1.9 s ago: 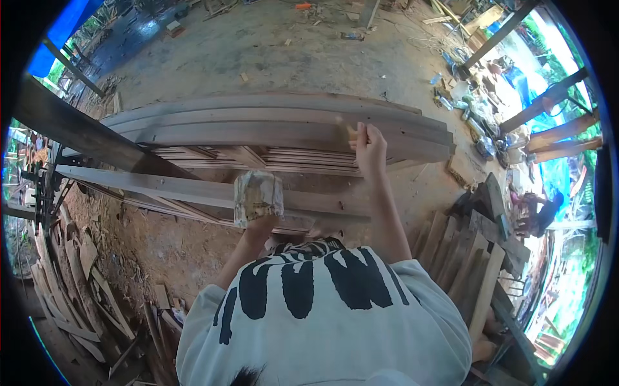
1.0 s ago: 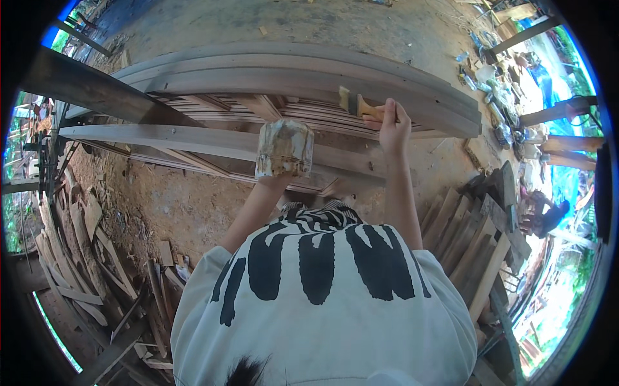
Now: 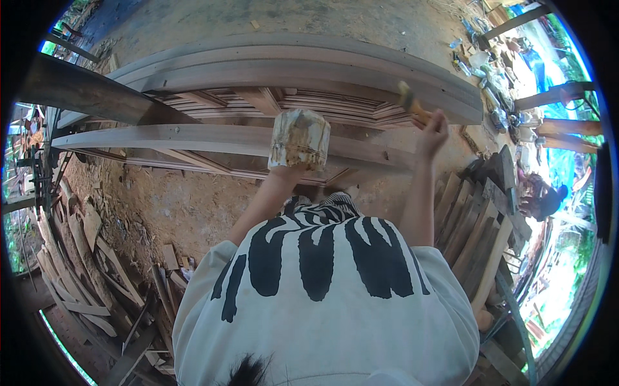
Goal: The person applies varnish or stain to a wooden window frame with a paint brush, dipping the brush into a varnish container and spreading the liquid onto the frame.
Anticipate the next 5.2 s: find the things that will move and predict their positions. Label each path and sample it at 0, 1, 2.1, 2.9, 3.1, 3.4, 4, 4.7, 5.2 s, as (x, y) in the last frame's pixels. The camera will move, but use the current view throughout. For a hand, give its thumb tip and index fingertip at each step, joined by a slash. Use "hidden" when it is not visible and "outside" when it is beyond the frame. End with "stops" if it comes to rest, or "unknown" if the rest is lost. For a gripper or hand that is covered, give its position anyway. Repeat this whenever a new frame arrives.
stained white plastic varnish container: (300, 140) (253, 129) (239, 133) (264, 122) (276, 112) (301, 132) (300, 125) (268, 129) (228, 135)
wooden-handled paint brush: (416, 108) (438, 110) (412, 101) (431, 107) (377, 95) (433, 106) (397, 95) (342, 80) (417, 51)
left hand: (319, 136)/(318, 123) (227, 144)/(249, 118) (237, 159)/(244, 141) (248, 142)/(261, 129) (260, 135)/(273, 123) (279, 126)/(286, 116) (304, 145)/(299, 137) (261, 153)/(252, 144) (219, 159)/(213, 157)
right hand: (439, 110)/(428, 112) (449, 119)/(439, 118) (430, 108)/(421, 107) (441, 113)/(431, 112) (399, 102)/(389, 103) (443, 114)/(432, 113) (411, 104)/(402, 103) (356, 91)/(352, 92) (422, 47)/(422, 53)

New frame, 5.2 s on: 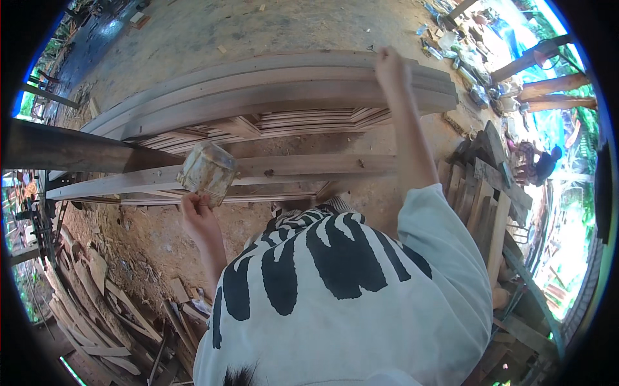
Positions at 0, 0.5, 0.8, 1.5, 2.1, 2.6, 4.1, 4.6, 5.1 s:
stained white plastic varnish container: (208, 172) (190, 180) (185, 180) (186, 175) (159, 233) (184, 281) (147, 221) (158, 216) (145, 217)
wooden-handled paint brush: (377, 52) (360, 80) (346, 102) (398, 174) (259, 196) (205, 156) (272, 159) hidden hidden
left hand: (204, 195)/(198, 195) (188, 207)/(183, 205) (184, 204)/(178, 203) (180, 195)/(173, 196) (152, 240)/(142, 240) (180, 291)/(174, 287) (140, 222)/(140, 214) (149, 216)/(149, 209) (138, 222)/(136, 217)
right hand: (380, 48)/(382, 54) (322, 40)/(326, 51) (385, 90)/(373, 99) (402, 173)/(394, 175) (273, 169)/(274, 183) (200, 183)/(216, 192) (285, 122)/(285, 135) (192, 164)/(196, 160) (350, 62)/(359, 68)

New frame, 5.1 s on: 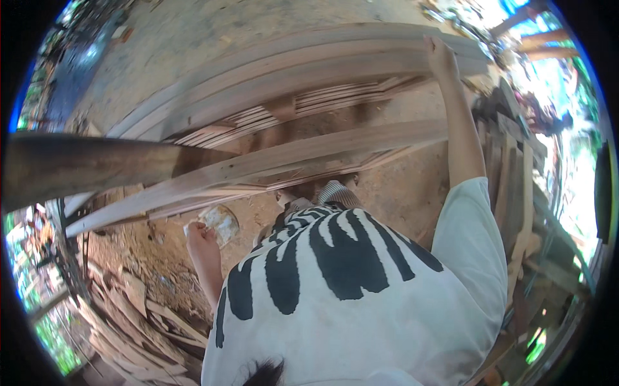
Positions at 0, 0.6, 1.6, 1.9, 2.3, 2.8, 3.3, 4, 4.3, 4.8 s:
stained white plastic varnish container: (218, 224) (201, 187) (214, 185) (214, 183) (215, 184) (217, 181) (230, 174) (243, 182) (244, 176) (239, 167)
wooden-handled paint brush: hidden hidden (279, 60) (286, 72) (322, 44) (280, 79) (314, 72) (350, 78) (264, 114) (258, 128)
left hand: (210, 232)/(204, 227) (182, 227)/(176, 221) (202, 209)/(198, 206) (201, 209)/(198, 207) (205, 212)/(200, 210) (206, 205)/(210, 197) (233, 206)/(226, 195) (239, 216)/(246, 209) (237, 212)/(248, 202) (270, 193)/(271, 167)
right hand: (422, 37)/(424, 42) (347, 9)/(344, 16) (280, 57)/(289, 64) (286, 56)/(289, 62) (314, 41)/(325, 51) (305, 60)/(293, 67) (319, 63)/(316, 70) (358, 70)/(350, 74) (283, 106)/(274, 114) (281, 130)/(276, 131)

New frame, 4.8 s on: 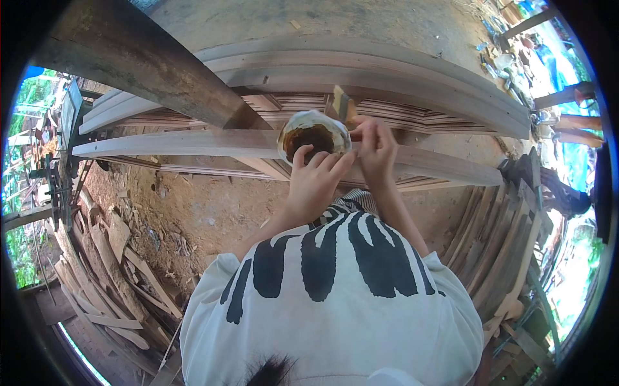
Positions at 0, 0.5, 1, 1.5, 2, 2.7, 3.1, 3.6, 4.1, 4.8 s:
stained white plastic varnish container: (314, 140) (295, 141) (297, 143) (298, 149) (304, 157) (302, 160) (289, 165) (290, 236) (310, 263) (304, 249)
wooden-handled paint brush: (347, 111) (430, 82) (410, 78) (345, 68) (424, 90) (430, 91) (371, 86) (294, 92) (321, 78) (419, 68)
left hand: (334, 176)/(348, 152) (314, 182)/(321, 174) (313, 182)/(317, 171) (311, 187)/(309, 187) (311, 196)/(310, 192) (312, 197)/(311, 193) (309, 202)/(306, 197) (308, 236)/(303, 236) (324, 258)/(319, 256) (321, 245)/(318, 243)
right hand: (370, 121)/(362, 121) (433, 71)/(431, 77) (428, 66)/(417, 72) (357, 65)/(354, 73) (439, 83)/(425, 88) (434, 80)/(426, 81) (376, 75)/(374, 83) (291, 76)/(289, 83) (332, 59)/(325, 66) (430, 41)/(428, 45)

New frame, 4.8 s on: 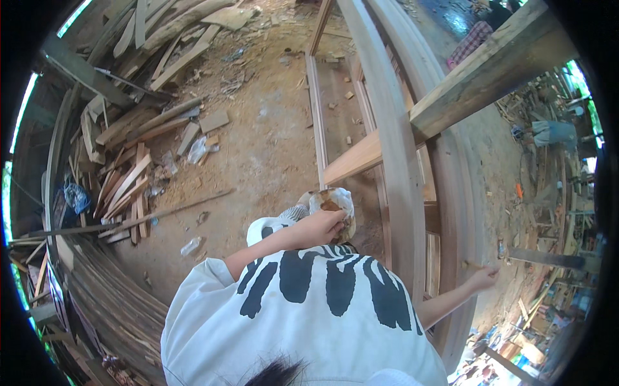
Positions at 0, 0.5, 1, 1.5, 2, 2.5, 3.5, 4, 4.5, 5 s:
stained white plastic varnish container: (332, 210) (350, 164) (423, 169) (449, 204) (445, 204) (442, 176) (426, 161) (430, 156) (432, 155) (427, 156)
wooden-handled paint brush: (475, 266) (468, 166) (469, 266) (467, 225) (461, 298) (472, 226) (476, 213) (476, 269) (482, 246) (478, 269)
left hand: (342, 226)/(340, 223) (362, 175)/(349, 180) (414, 157)/(418, 156) (436, 188)/(445, 188) (433, 192)/(446, 190) (416, 173)/(433, 170) (400, 157)/(413, 148) (404, 150)/(416, 145) (409, 150)/(418, 144) (402, 153)/(411, 146)
right hand: (498, 266)/(493, 267) (485, 172)/(477, 171) (477, 282)/(471, 278) (474, 234)/(466, 236) (470, 310)/(464, 303) (477, 231)/(468, 235) (486, 212)/(477, 216) (487, 276)/(478, 272) (489, 247)/(480, 248) (489, 265)/(481, 267)

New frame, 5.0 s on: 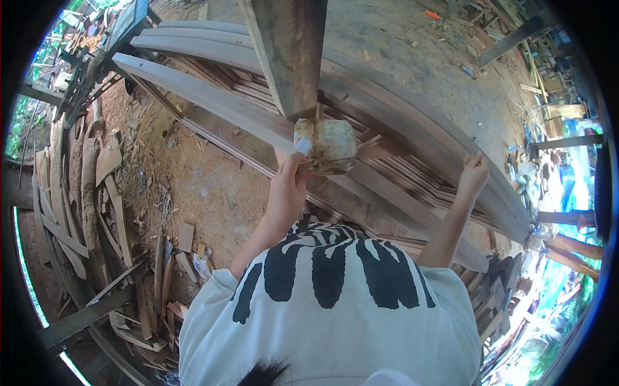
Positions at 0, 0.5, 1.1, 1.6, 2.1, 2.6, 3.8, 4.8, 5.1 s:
stained white plastic varnish container: (326, 146) (323, 146) (322, 152) (321, 169) (331, 176) (331, 173) (339, 181) (345, 185) (346, 194)
wooden-handled paint brush: (471, 160) (406, 116) (456, 153) (457, 158) (415, 137) (457, 173) (415, 134) (404, 128) (466, 177)
left hand: (304, 171)/(303, 159) (296, 175)/(298, 160) (304, 181)/(300, 152) (302, 173)/(290, 154) (315, 184)/(319, 159) (310, 183)/(316, 160) (322, 191)/(324, 172) (323, 191)/(327, 173) (328, 194)/(326, 184)
right hand: (477, 149)/(471, 154) (425, 111)/(414, 115) (461, 149)/(462, 151) (464, 158)/(460, 157) (416, 148)/(418, 145) (470, 173)/(461, 173) (431, 136)/(422, 141) (431, 130)/(417, 133) (484, 181)/(473, 180)

